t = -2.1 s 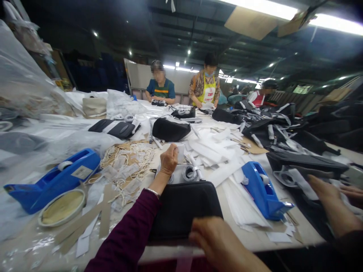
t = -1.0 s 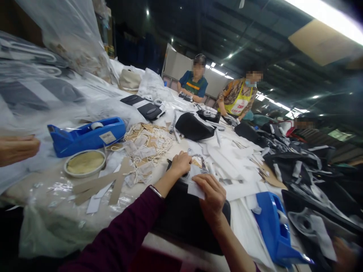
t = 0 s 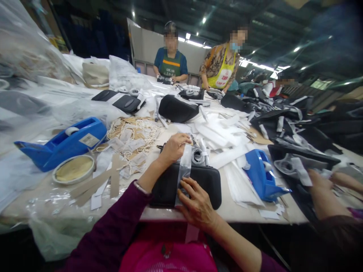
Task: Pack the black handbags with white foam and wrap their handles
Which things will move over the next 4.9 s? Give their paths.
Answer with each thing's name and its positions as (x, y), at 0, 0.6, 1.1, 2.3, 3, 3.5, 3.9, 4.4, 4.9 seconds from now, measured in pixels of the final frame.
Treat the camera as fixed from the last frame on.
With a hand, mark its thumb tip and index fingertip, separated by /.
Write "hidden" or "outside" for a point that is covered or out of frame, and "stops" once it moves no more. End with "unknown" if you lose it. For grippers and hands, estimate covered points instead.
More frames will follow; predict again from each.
long white foam strip: (184, 170) (185, 183) (187, 191) (185, 180) hidden hidden hidden (187, 179) (186, 184)
left hand: (184, 146)/(193, 145) (185, 189)/(194, 179) (187, 201)/(195, 181) (177, 193)/(186, 187) unknown
right hand: (179, 206)/(177, 193) (207, 229)/(197, 225) (194, 255)/(183, 254) (187, 172)/(187, 176) (303, 170)/(299, 170) (303, 180)/(303, 178) (290, 201)/(291, 206) (207, 181)/(207, 187) (182, 169)/(184, 169)

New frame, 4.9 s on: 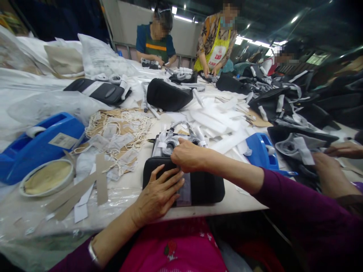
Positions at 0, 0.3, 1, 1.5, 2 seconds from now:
long white foam strip: (184, 181) (184, 182) (183, 176) (182, 170) (182, 173)
left hand: (178, 194)/(187, 183) (178, 193)/(187, 183) (172, 191)/(185, 180) (159, 174)/(166, 161) (159, 164)/(157, 153)
right hand: (177, 164)/(180, 164) (175, 160)/(177, 163) (182, 139)/(182, 134) (208, 163)/(213, 151) (209, 164)/(204, 169)

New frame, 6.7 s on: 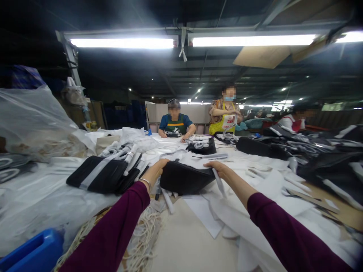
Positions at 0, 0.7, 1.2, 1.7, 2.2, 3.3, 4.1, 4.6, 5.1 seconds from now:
black handbag: hidden (217, 263) hidden hidden hidden hidden outside outside outside

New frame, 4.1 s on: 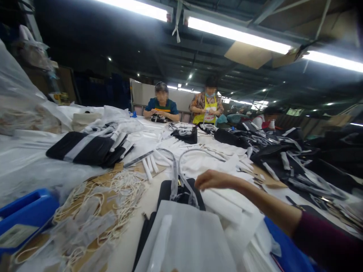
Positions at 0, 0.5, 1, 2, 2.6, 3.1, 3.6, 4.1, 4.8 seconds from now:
black handbag: (180, 244) (179, 225) (182, 238) outside (251, 268) (264, 251) (252, 250) (222, 228) (192, 204)
white foam sleeve: hidden hidden (215, 257) outside stops
right hand: (206, 190)/(199, 190) (203, 145)/(204, 144) unknown

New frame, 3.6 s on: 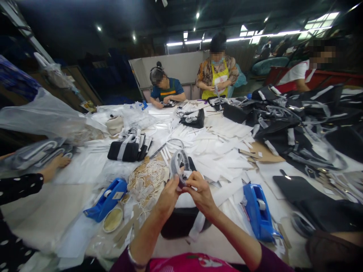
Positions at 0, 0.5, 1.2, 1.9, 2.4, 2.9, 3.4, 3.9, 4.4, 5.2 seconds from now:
black handbag: (184, 210) (183, 203) (181, 191) (180, 195) (183, 194) (185, 194) (185, 194) (185, 198) (186, 204) (188, 203)
left hand: (178, 174)/(185, 170) (183, 176)/(189, 177) (186, 177)/(191, 181) (185, 176)/(191, 182) (188, 175)/(191, 179) (190, 176)/(192, 181) (189, 176)/(192, 181) (176, 179)/(173, 180) (174, 183)/(172, 186) unknown
right hand: (184, 185)/(183, 190) (186, 191)/(184, 196) (189, 195)/(188, 197) (187, 197)/(183, 194) (189, 195)/(186, 189) (190, 193)/(189, 190) (189, 193)/(190, 193) (190, 192)/(191, 192) (190, 192)/(190, 193) (196, 196)/(194, 197)

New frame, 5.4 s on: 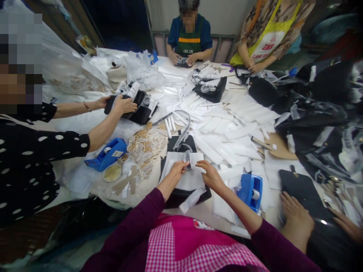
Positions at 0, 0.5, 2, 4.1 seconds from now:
black handbag: (183, 179) (182, 175) (177, 176) (176, 176)
white foam sleeve: (192, 200) (194, 205) (199, 199) (195, 169)
left hand: (190, 160)/(189, 163) (194, 165)/(192, 165) (194, 163)/(193, 163) (193, 166)/(194, 168)
right hand: (203, 177)/(193, 170) (205, 194)/(198, 195) (205, 191)/(199, 193) (198, 178)/(197, 181)

